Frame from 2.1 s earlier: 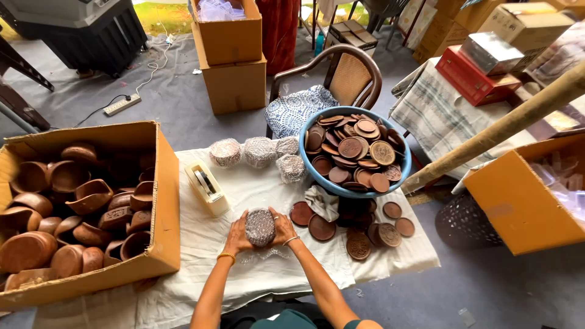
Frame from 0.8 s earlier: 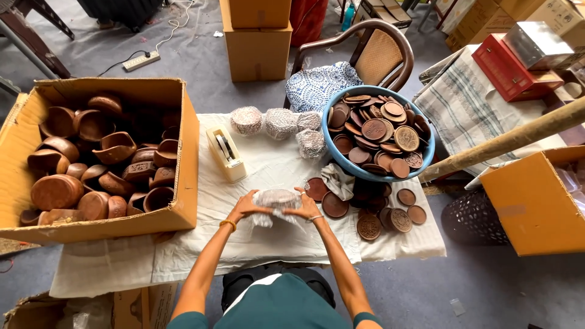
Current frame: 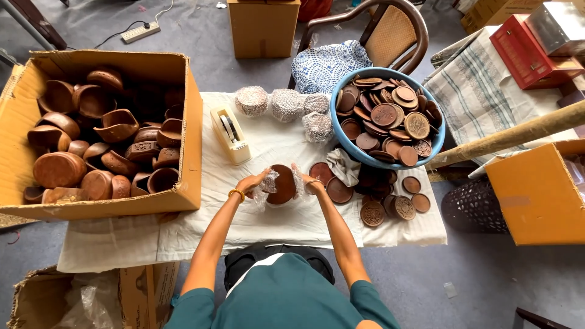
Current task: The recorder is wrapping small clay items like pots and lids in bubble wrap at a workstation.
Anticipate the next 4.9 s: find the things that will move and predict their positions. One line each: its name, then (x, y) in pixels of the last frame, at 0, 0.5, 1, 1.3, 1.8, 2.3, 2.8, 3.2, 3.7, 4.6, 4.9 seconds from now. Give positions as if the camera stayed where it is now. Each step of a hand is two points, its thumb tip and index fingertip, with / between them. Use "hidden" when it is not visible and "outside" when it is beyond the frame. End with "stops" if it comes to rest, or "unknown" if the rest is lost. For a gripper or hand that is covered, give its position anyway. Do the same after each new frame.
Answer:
round brown clay pot: (281, 184) (273, 176) (275, 174) (275, 174) (275, 174) (275, 169) (276, 173) (273, 174) (274, 172) (273, 178) (274, 180)
bubble wrap sheet: (269, 186) (273, 189) (274, 193) (274, 194) (272, 189) (272, 178) (272, 175) (269, 176) (270, 172) (273, 177) (275, 180)
left hand: (269, 168)/(260, 184) (262, 172)/(254, 176) (258, 186)/(256, 186) (255, 195)/(255, 196) (247, 186)/(247, 188) (263, 173)/(262, 172) (264, 162)/(271, 168) (262, 166)/(254, 159) (269, 181)/(267, 171) (278, 188)/(268, 169) (280, 191)/(267, 169)
right hand: (294, 171)/(291, 170) (288, 182)/(295, 181) (292, 199)/(295, 187) (293, 197)/(297, 196) (292, 179)/(291, 178) (294, 165)/(281, 169) (267, 189)/(283, 171) (271, 184)/(281, 173) (275, 179)/(282, 170) (300, 179)/(303, 183) (296, 176)/(306, 175)

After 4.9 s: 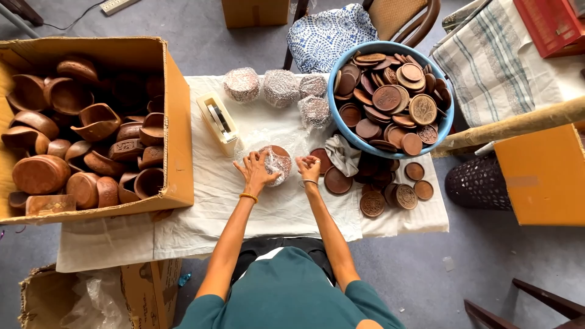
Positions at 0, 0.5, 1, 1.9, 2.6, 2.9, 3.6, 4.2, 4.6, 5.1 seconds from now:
left hand: (281, 175)/(267, 153) (279, 174)/(266, 150) (279, 171)/(265, 149) (271, 163)/(272, 151) (278, 163)/(271, 149) (279, 163)/(271, 148) stops
right hand: (298, 157)/(308, 156) (273, 158)/(286, 150) (274, 155)/(277, 154) (273, 160)/(275, 157) (286, 151)/(286, 149) (279, 142)/(281, 140) (233, 136)/(241, 137) (250, 148)/(254, 153) (249, 144)/(254, 148) (259, 138)/(264, 141)

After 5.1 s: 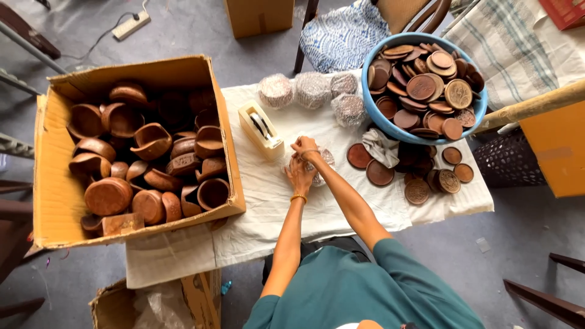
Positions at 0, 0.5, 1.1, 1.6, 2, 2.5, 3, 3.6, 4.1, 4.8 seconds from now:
right hand: (290, 144)/(294, 147) (308, 150)/(314, 148) (308, 167)/(314, 160) (312, 167)/(323, 152) (317, 162)/(324, 152) (318, 155)/(320, 149) (263, 136)/(270, 141) (278, 151)/(282, 156) (289, 150)/(293, 149) (306, 154)/(311, 157)

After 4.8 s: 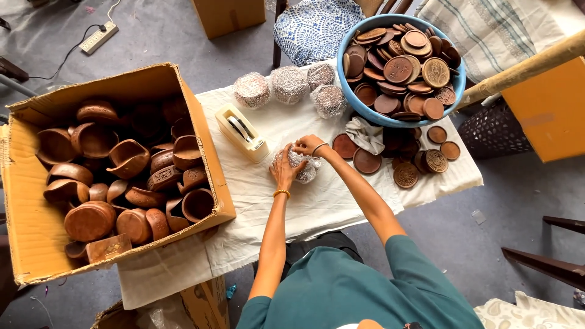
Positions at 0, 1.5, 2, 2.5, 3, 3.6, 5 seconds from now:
round brown clay pot: (299, 164) (296, 167) (294, 175) (292, 179) (295, 183) (296, 185) (294, 180)
bubble wrap sheet: (300, 164) (296, 167) (294, 172) (291, 172) (294, 175) stops
left hand: (309, 162)/(289, 142) (282, 169)/(272, 175) (284, 161)/(270, 160) (282, 159)/(268, 154) (287, 163)/(284, 152) (282, 171)/(284, 158) (289, 167)/(278, 156)
right hand: (291, 150)/(297, 152) (295, 150)/(307, 146) (302, 152)/(308, 147) (295, 156)/(297, 152) (293, 168)/(305, 154) (293, 167)/(297, 153) (292, 164)/(296, 156)

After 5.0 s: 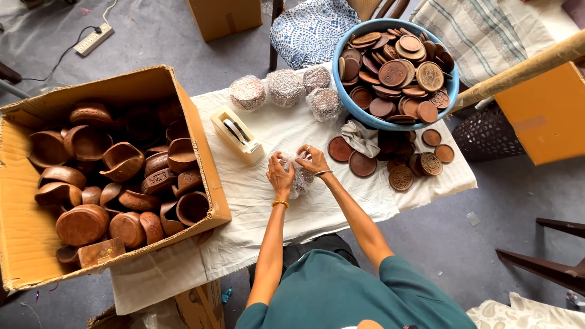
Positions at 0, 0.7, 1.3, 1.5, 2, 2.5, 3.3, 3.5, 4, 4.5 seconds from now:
left hand: (292, 163)/(281, 152) (293, 165)/(288, 156) (290, 163)/(288, 156) (292, 158)/(287, 157) (292, 164)/(291, 155) (283, 168)/(295, 158) (282, 164)/(293, 156) (282, 166)/(287, 155) (283, 165)/(289, 157) (287, 167)/(295, 159)
right hand: (296, 160)/(299, 152) (300, 163)/(295, 155) (300, 170)/(299, 164) (298, 170)/(296, 163) (301, 164)/(303, 162) (284, 149)/(291, 140) (245, 137)/(249, 141) (253, 147)/(257, 151) (254, 145)/(258, 143) (281, 143)/(285, 148)

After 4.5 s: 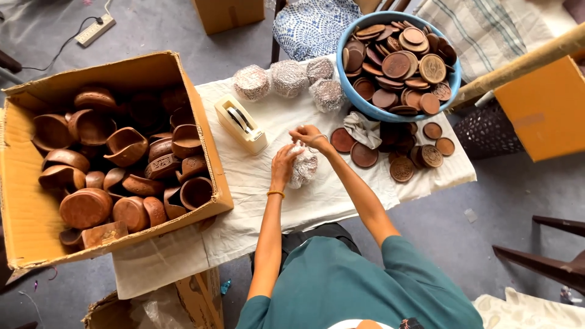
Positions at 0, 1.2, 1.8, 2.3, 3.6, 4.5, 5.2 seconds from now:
left hand: (295, 157)/(303, 149) (302, 158)/(305, 150) (298, 157)/(298, 147) (297, 156)/(303, 146) (299, 157)/(296, 139) (298, 156)/(295, 140) (295, 156)/(302, 145)
right hand: (289, 133)/(292, 139) (308, 167)/(324, 167) (250, 129)/(257, 130) (256, 123)/(260, 126) (299, 145)/(306, 150) (305, 155)/(315, 159) (305, 158)/(313, 159)

